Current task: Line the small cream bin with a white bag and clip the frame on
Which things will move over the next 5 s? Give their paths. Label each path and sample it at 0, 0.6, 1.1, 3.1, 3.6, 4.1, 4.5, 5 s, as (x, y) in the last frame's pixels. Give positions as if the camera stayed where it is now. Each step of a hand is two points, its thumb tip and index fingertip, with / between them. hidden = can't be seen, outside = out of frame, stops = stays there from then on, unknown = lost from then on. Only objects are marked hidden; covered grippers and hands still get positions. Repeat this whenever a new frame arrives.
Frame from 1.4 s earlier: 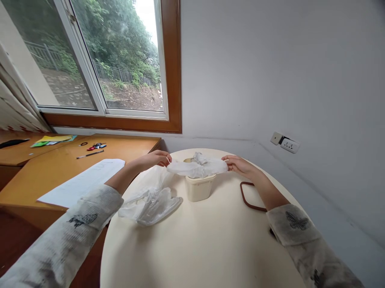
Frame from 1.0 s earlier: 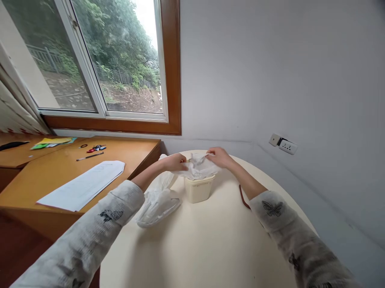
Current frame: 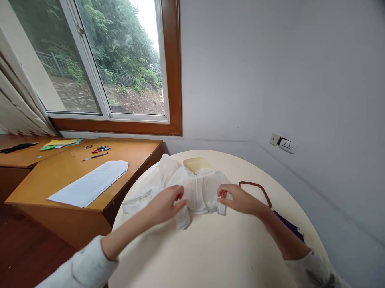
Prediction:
white plastic bag: (200, 191) (201, 198) (206, 199) (192, 173) (194, 174) (197, 181) (198, 189) (197, 187)
left hand: (187, 202)/(180, 204) (191, 206)/(192, 200) (181, 195)/(186, 190) (170, 161)/(169, 161) (171, 175)/(179, 168) (185, 210)/(184, 207) (184, 226)/(190, 227) (193, 215)/(197, 213)
right hand: (221, 201)/(220, 200) (213, 198)/(210, 198) (222, 187)/(221, 186) unknown

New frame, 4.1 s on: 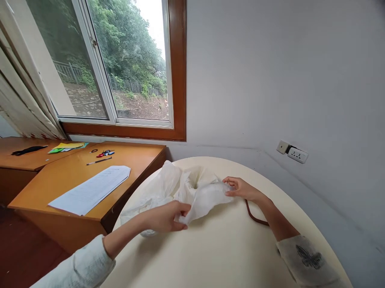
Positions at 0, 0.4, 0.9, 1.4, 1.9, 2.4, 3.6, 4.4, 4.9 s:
white plastic bag: (200, 194) (201, 202) (199, 200) (197, 203) (198, 203) (200, 206) (207, 216) (208, 217) (209, 211)
left hand: (186, 228)/(185, 225) (185, 245)/(191, 246) (195, 234)/(199, 231) (192, 168)/(187, 175) (188, 170)/(186, 178) (189, 168)/(181, 179) (189, 178)/(185, 181) (202, 171)/(193, 174) (190, 162)/(185, 169)
right hand: (227, 193)/(222, 184) (233, 215)/(233, 218) (221, 211)/(220, 209) (203, 204)/(206, 198) (204, 196)/(204, 206) (210, 203)/(212, 212) (231, 203)/(233, 217) (232, 188)/(238, 203) (239, 191)/(246, 206)

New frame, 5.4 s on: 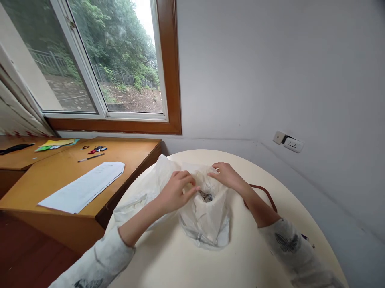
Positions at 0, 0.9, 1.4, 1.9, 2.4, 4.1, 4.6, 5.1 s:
small cream bin: (205, 205) (205, 208) (206, 210) (205, 211) (206, 215) (211, 214) (213, 216) (213, 218)
white plastic bag: (205, 210) (205, 214) (206, 217) (205, 219) (206, 222) (210, 222) (212, 227) (212, 228)
left hand: (199, 187)/(196, 188) (198, 197)/(196, 203) (198, 199)/(196, 207) (191, 199)/(189, 181) (191, 201)/(188, 185) (190, 189)/(196, 177) (185, 189)/(189, 195) (211, 172)/(207, 182)
right hand: (208, 173)/(212, 175) (204, 173)/(201, 166) (201, 161)/(203, 165) (213, 159)/(214, 157) (206, 203)/(204, 198) (221, 189)/(216, 187) (220, 180)/(217, 176) (211, 183)/(211, 175)

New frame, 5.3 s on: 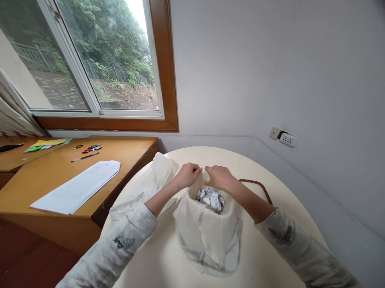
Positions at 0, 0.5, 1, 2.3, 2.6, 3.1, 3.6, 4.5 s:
small cream bin: (209, 214) (209, 214) (212, 211) (207, 195) stops
white plastic bag: (208, 224) (207, 224) (210, 222) (207, 201) (210, 203) (207, 207) stops
brown square bin frame: (256, 192) (256, 192) (256, 192) (256, 192) (256, 192) (251, 195) (255, 181) (197, 168)
left hand: (202, 168)/(195, 177) (196, 169)/(196, 172) (210, 212)/(205, 211) unknown
right hand: (207, 182)/(207, 175) (211, 186)/(202, 162) (214, 185)/(210, 162) (214, 220)/(215, 199) (248, 200)/(246, 191) (246, 204)/(243, 203) (250, 200)/(247, 194) (225, 182)/(224, 178)

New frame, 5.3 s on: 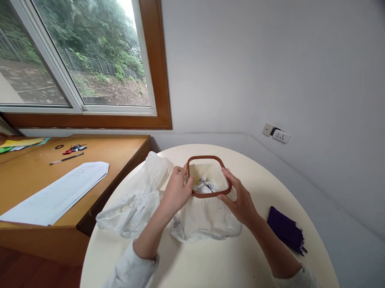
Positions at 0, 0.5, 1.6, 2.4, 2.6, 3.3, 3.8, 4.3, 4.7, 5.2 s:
small cream bin: (207, 198) (207, 198) (207, 198) (207, 198) (207, 198) (207, 198) (207, 198) (207, 198) (209, 204) (210, 207)
white plastic bag: (206, 210) (206, 210) (206, 210) (206, 210) (206, 210) (206, 210) (206, 210) (206, 210) (208, 217) (216, 221)
brown square bin frame: (209, 176) (209, 178) (207, 178) (208, 182) (209, 181) (209, 183) stops
purple folded cloth: (286, 230) (286, 230) (286, 230) (286, 230) (286, 230) (286, 230) (286, 230) (286, 230) (286, 230) (273, 225)
left hand: (192, 175)/(195, 172) (190, 178)/(193, 169) (189, 178)/(189, 163) (189, 180)/(194, 166) (190, 181)/(193, 166) (190, 181)/(195, 167) (190, 185)/(191, 169) (190, 186)/(190, 169) (191, 180)/(189, 166) (202, 206)/(213, 200)
right hand: (218, 195)/(224, 172) (218, 194)/(223, 176) (226, 184)/(222, 172) (224, 175)/(216, 164) (224, 175)/(216, 162) (223, 173)/(215, 163) (222, 174)/(214, 164) (223, 174)/(214, 163) (225, 171)/(220, 162) (274, 216)/(267, 203)

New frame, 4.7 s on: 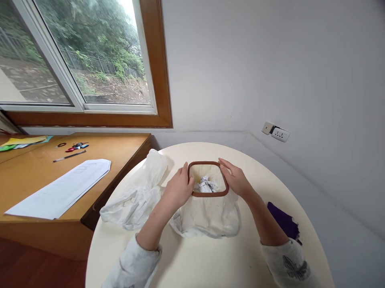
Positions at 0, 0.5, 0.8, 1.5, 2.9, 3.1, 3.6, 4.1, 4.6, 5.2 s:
small cream bin: (208, 197) (209, 199) (205, 186) (195, 164) stops
white plastic bag: (206, 208) (213, 211) (209, 198) (196, 172) stops
brown square bin frame: (208, 178) (209, 179) (204, 169) (194, 150) stops
purple folded cloth: (285, 222) (272, 221) (279, 220) (277, 220) (185, 209) stops
left hand: (190, 175)/(189, 163) (201, 199)/(212, 194) (198, 184)/(206, 180) (191, 158)/(196, 158) (160, 222)/(164, 208) (162, 224)/(167, 209) outside/(195, 246) outside/(197, 247) unknown
right hand: (224, 167)/(219, 158) (270, 211)/(264, 198) (276, 229)/(272, 214) (272, 231)/(270, 216) (182, 223)/(179, 208) (179, 218)/(176, 204) (217, 278)/(209, 239) unknown

